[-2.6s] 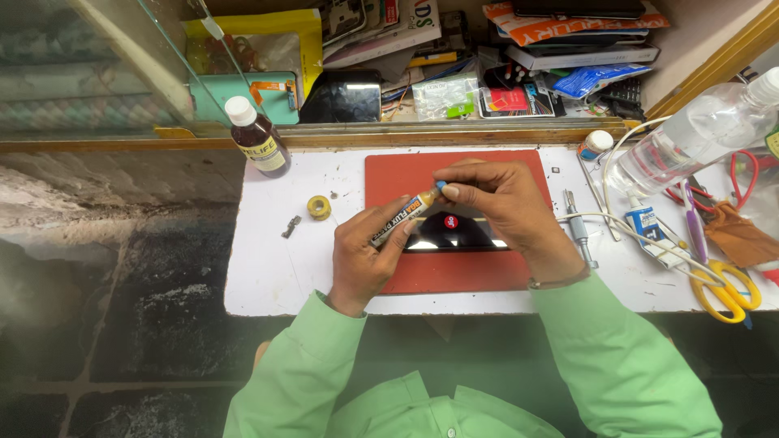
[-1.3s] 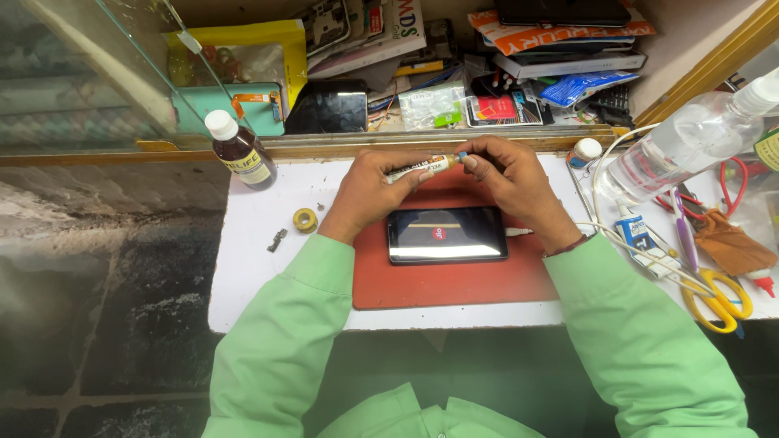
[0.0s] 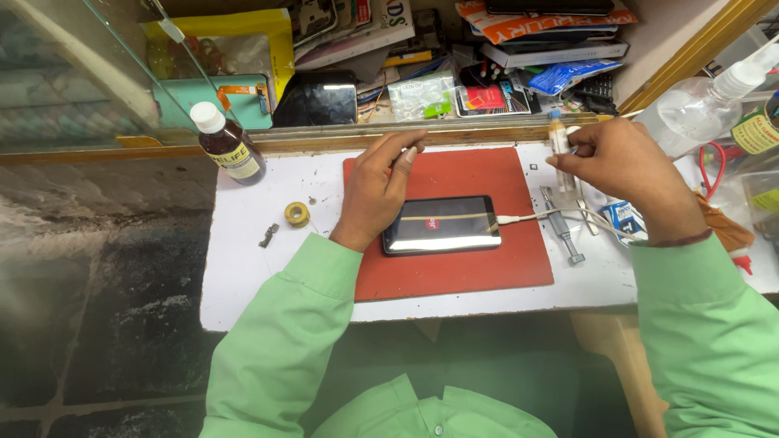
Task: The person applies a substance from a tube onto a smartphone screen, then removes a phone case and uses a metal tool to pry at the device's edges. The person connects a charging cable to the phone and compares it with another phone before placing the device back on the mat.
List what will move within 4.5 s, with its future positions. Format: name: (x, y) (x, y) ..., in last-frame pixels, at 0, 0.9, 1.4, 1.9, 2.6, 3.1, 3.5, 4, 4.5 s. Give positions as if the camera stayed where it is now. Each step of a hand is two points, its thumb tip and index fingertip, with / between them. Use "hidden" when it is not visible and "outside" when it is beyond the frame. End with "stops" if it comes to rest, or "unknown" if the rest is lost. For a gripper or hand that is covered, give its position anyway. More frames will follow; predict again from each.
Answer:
flux paste syringe with blue cap: (561, 152) (574, 177) stops
grey precision screwdriver: (560, 226) (570, 221) (750, 182) hidden hidden hidden hidden hidden hidden
thin metal tweezers: (585, 211) (585, 211) (585, 211) (585, 211) (585, 211) (585, 211) (585, 211) (587, 193) (592, 193)
left hand: (413, 150)/(425, 130) (412, 147)/(417, 136) (409, 147)/(414, 135) (413, 149)/(416, 136) (405, 143)/(410, 130) (396, 141)/(403, 130) stops
right hand: (556, 160)/(570, 145) (566, 230)/(580, 221) (710, 187)/(725, 168) outside (698, 179)/(706, 176) (663, 215)/(673, 206) (606, 188)/(604, 181) (584, 198)/(587, 191) (588, 204)/(589, 194)

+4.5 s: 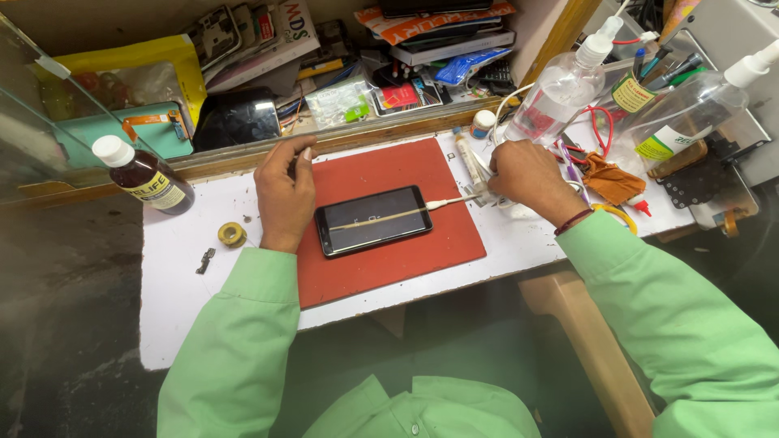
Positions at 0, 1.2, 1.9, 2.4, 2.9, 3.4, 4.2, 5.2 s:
flux paste syringe with blue cap: (470, 161) (470, 161) (470, 161) (461, 159) (453, 157) (427, 205) (433, 221) (436, 213)
thin metal tweezers: (495, 174) (482, 169) (720, 28) (700, 33) hidden hidden hidden hidden
left hand: (308, 151)/(314, 140) (307, 153)/(315, 142) (392, 169)/(393, 159) (485, 152)/(494, 136) (396, 198)/(396, 187) (417, 202)/(409, 172) (390, 217)/(402, 204) (395, 225)/(399, 198)
right hand: (500, 185)/(500, 176) (485, 171)/(485, 161) (745, 17)/(741, 15) (716, 18)/(710, 19) (465, 166)/(467, 151) (463, 221)/(450, 196) (499, 227)/(491, 209) (497, 225)/(509, 195)

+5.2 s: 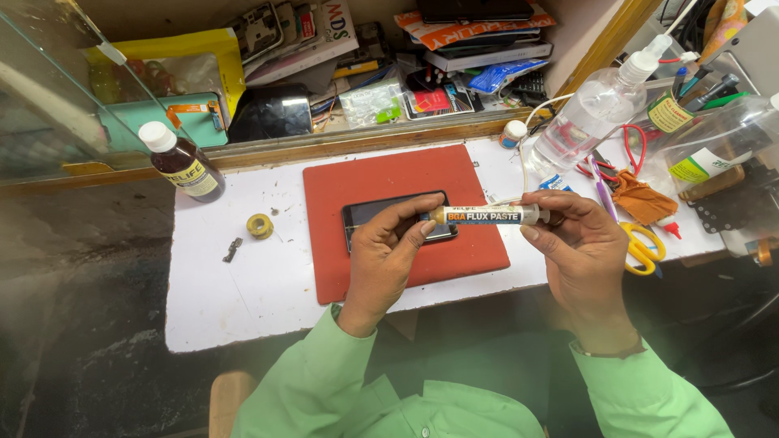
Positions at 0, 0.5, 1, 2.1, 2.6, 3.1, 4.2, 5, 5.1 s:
flux paste syringe with blue cap: (483, 215) (485, 214) outside hidden hidden hidden hidden hidden hidden
blue and white glue tube: (555, 186) (555, 186) (555, 186) (555, 186) (550, 187) (407, 226) (720, 71) (677, 92) (677, 92)
left hand: (430, 225)/(435, 199) (432, 225)/(438, 200) (350, 209)/(349, 192) (336, 208)/(333, 194) (338, 210)/(334, 195) (376, 235)/(374, 212) (344, 214)/(347, 202) (343, 210)/(339, 196) (342, 210)/(334, 195)
right hand: (530, 232)/(545, 202) (532, 229)/(545, 197) outside (716, 66)/(727, 52) (549, 197)/(559, 171) (433, 225)/(434, 206) (755, 61)/(759, 38) (516, 134)/(518, 115) (509, 138)/(510, 116)

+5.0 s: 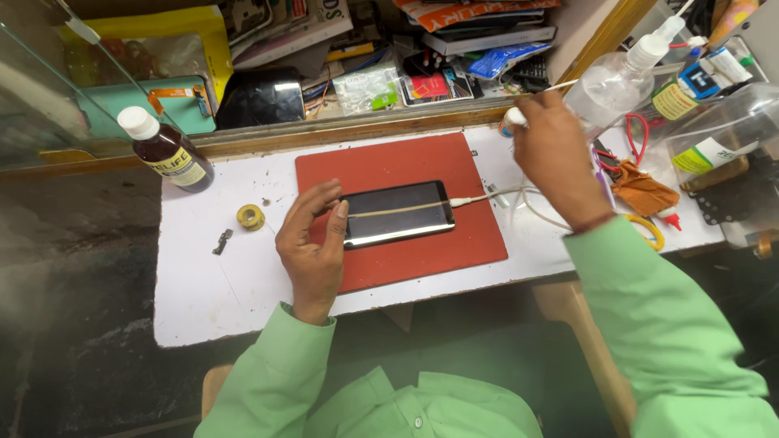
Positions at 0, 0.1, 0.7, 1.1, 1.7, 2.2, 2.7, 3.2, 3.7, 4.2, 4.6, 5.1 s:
small jar with white lid: (512, 122) (508, 122) (429, 183) (389, 220) (617, 153) (584, 170) stops
small yellow wire spool: (250, 217) (250, 217) (250, 217) (250, 217) (250, 217) (250, 217) (250, 217) (347, 250) (394, 256) (551, 230) (551, 227) (564, 219)
tiny metal phone component: (265, 202) (265, 202) (265, 202) (265, 202) (265, 202) (265, 202) (265, 202) (265, 202) (265, 202) (265, 202) (260, 206) (299, 198)
left hand: (343, 205)/(339, 190) (342, 205)/(334, 188) (375, 230)/(354, 192) (384, 247)/(370, 220) (364, 220)/(364, 213) (306, 206)/(303, 200) (256, 244)/(223, 215) (346, 266)/(327, 235) (368, 282)/(354, 240) (249, 209)/(249, 205) (254, 209)/(244, 209) (295, 204)/(299, 208)
right hand: (524, 126)/(527, 106) (516, 130)/(517, 107) (443, 195)/(430, 163) (401, 217)/(378, 206) (607, 162)/(627, 142) (582, 184)/(596, 174) (467, 266)/(466, 255) (374, 278)/(371, 242) (401, 268)/(398, 244) (554, 236)/(555, 228) (539, 243)/(548, 231) (455, 260)/(456, 244)

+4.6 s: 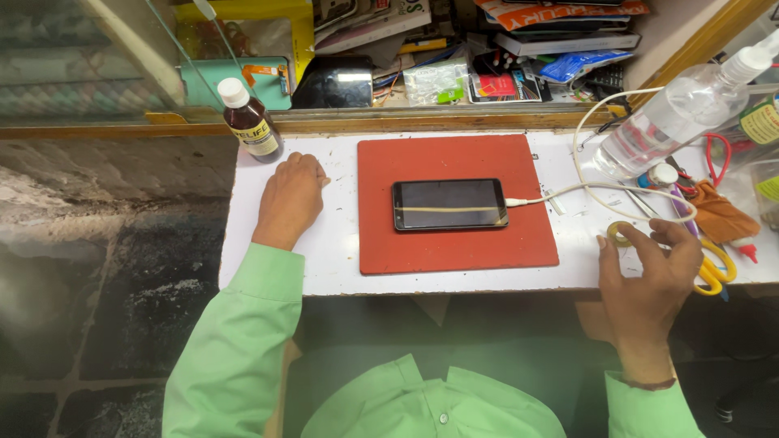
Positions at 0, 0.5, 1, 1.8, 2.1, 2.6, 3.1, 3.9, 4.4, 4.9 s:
small yellow wire spool: (620, 234) (638, 223) stops
tiny metal phone component: (326, 180) (364, 175) (440, 213) hidden hidden hidden hidden hidden hidden hidden
left hand: (326, 179)/(317, 178) (366, 177)/(368, 182) (433, 208)/(447, 218) (375, 190)/(385, 187) (376, 190)/(387, 187) (377, 192)/(387, 189) (379, 194)/(389, 190) (377, 194)/(387, 190) (420, 222)/(391, 166) (427, 233)/(398, 165)
right hand: (606, 247)/(618, 235) (519, 248)/(523, 233) (452, 214)/(451, 203) (553, 149)/(551, 135) (553, 156)/(551, 143) (554, 155)/(549, 148) outside unknown

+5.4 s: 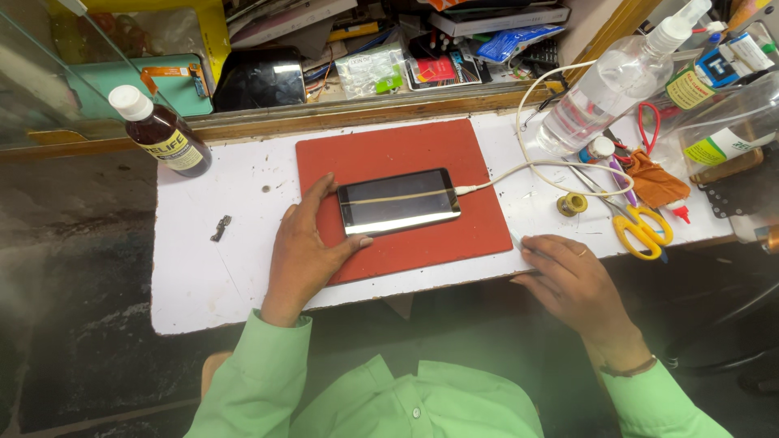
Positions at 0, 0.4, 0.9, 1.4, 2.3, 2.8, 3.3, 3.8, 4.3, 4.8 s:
small thin metal blade: (517, 241) (558, 209) (557, 205) (556, 201) (548, 214) (535, 249) (565, 236) (551, 245) (542, 248) (578, 230)
left hand: (369, 244)/(327, 176) (368, 244)/(326, 176) (369, 245)/(329, 177) (368, 246)/(329, 178) (367, 245)/(327, 177) (381, 246)/(352, 184) (366, 232)/(345, 188) (415, 243)/(389, 173) (405, 242)/(377, 177) (421, 241)/(398, 175)
right hand: (520, 277)/(526, 257) (575, 228)/(566, 210) (538, 220)/(526, 201) (577, 206)/(564, 188) (548, 255)/(547, 226) (544, 277)/(539, 264) (569, 256)/(564, 234) (553, 255)/(549, 237) (543, 256)/(540, 239) (571, 239)/(576, 224)

